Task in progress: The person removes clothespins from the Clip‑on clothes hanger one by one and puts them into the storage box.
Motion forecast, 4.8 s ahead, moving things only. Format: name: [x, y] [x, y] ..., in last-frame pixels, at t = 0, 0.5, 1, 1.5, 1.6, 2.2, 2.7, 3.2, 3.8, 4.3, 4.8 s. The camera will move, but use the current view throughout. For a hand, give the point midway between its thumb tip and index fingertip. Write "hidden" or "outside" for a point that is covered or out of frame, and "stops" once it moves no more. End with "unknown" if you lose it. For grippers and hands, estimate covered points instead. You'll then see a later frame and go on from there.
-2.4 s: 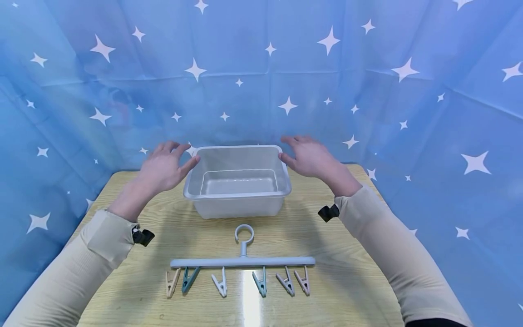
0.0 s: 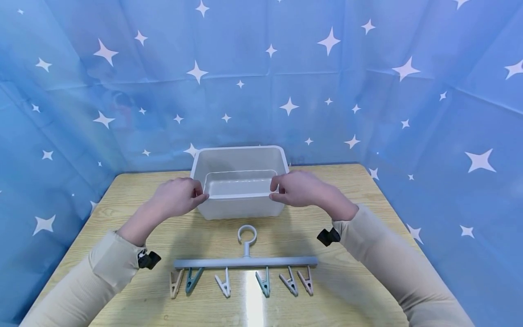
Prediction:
left hand: [208, 200] [211, 210] [217, 222] [219, 235] [220, 237] [223, 247] [226, 255] [229, 263] [234, 262] [241, 260] [242, 254]
right hand: [278, 196] [277, 206] [276, 217] [277, 225] [277, 227] [275, 239] [275, 248] [276, 261] [278, 264] [280, 261] [282, 254]

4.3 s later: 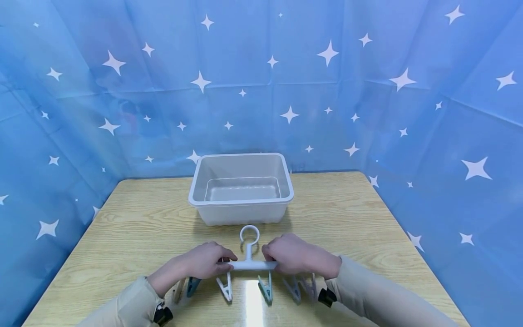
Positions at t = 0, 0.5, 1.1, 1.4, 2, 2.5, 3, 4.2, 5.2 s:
pale blue clip-on clothes hanger: [249, 265] [248, 257] [246, 250] [244, 245] [238, 234] [235, 229] [230, 222] [222, 207] [215, 199]
pink clothespin: [311, 288] [313, 280] [313, 272] [311, 264] [306, 252] [304, 245] [301, 236] [296, 213] [289, 196]
gray clothespin: [293, 289] [295, 280] [294, 271] [290, 264] [286, 254] [284, 246] [281, 238] [272, 215] [266, 203]
left hand: [242, 265] [243, 259] [241, 252] [238, 246] [232, 236] [228, 230] [224, 224] [215, 213] [207, 205]
right hand: [281, 266] [283, 259] [281, 253] [278, 247] [279, 235] [280, 227] [284, 220] [292, 195] [291, 187]

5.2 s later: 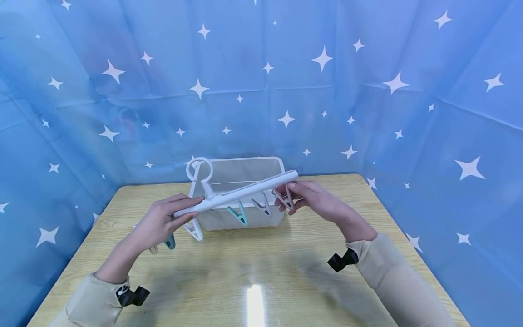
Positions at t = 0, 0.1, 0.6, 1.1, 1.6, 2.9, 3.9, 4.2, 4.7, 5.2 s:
pale blue clip-on clothes hanger: [212, 202] [213, 202] [212, 201] [209, 200] [208, 197] [204, 192] [197, 188] stops
pink clothespin: [286, 198] [287, 198] [281, 197] [269, 187] hidden [262, 166] [267, 164] [270, 164] [270, 166] [272, 169]
gray clothespin: [263, 205] [263, 205] [260, 206] [258, 201] [256, 196] [252, 191] [245, 184] stops
left hand: [205, 209] [205, 208] [204, 208] [202, 207] [201, 204] [197, 200] [192, 197] stops
right hand: [288, 189] [287, 189] [283, 192] [285, 185] [286, 177] [287, 167] [287, 166] [287, 166] [284, 167] [283, 168]

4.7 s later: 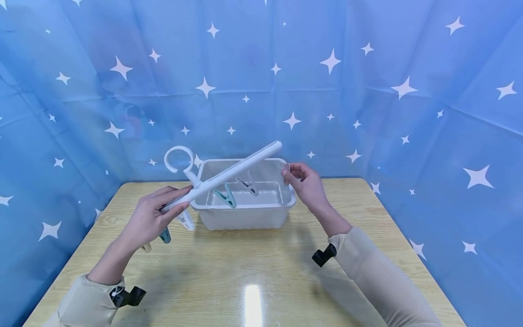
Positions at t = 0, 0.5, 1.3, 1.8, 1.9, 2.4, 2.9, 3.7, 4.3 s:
pink clothespin: [288, 172] [288, 173] [282, 176] [281, 178] [281, 179] [263, 200] stops
right hand: [289, 169] [289, 170] [285, 172] [285, 174] [285, 174] [286, 172] [288, 171] [281, 172] [276, 178]

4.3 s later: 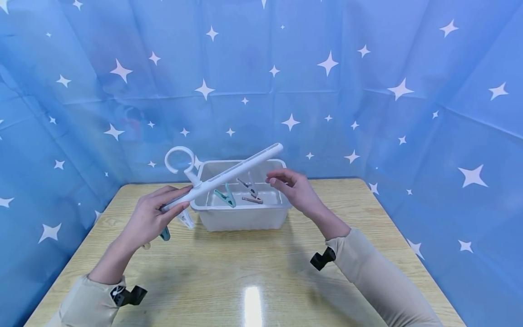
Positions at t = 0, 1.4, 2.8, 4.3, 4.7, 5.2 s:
gray clothespin: [249, 187] [253, 188] [256, 188] [258, 191] [260, 189] [263, 185]
right hand: [274, 179] [265, 179] [260, 179] [258, 185] [258, 184] [263, 180]

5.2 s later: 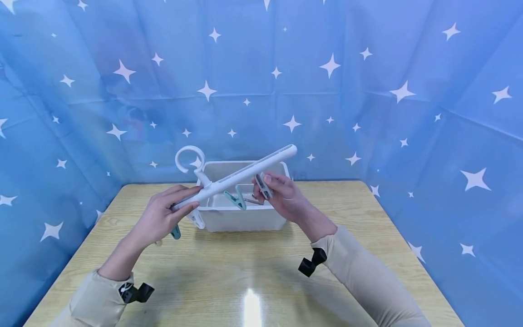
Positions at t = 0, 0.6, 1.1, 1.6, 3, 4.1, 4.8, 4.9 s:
gray clothespin: [265, 186] [267, 182] [270, 176] [272, 174] [272, 173] [274, 168] stops
right hand: [265, 182] [268, 178] [269, 176] [269, 174] [271, 171] [277, 169] stops

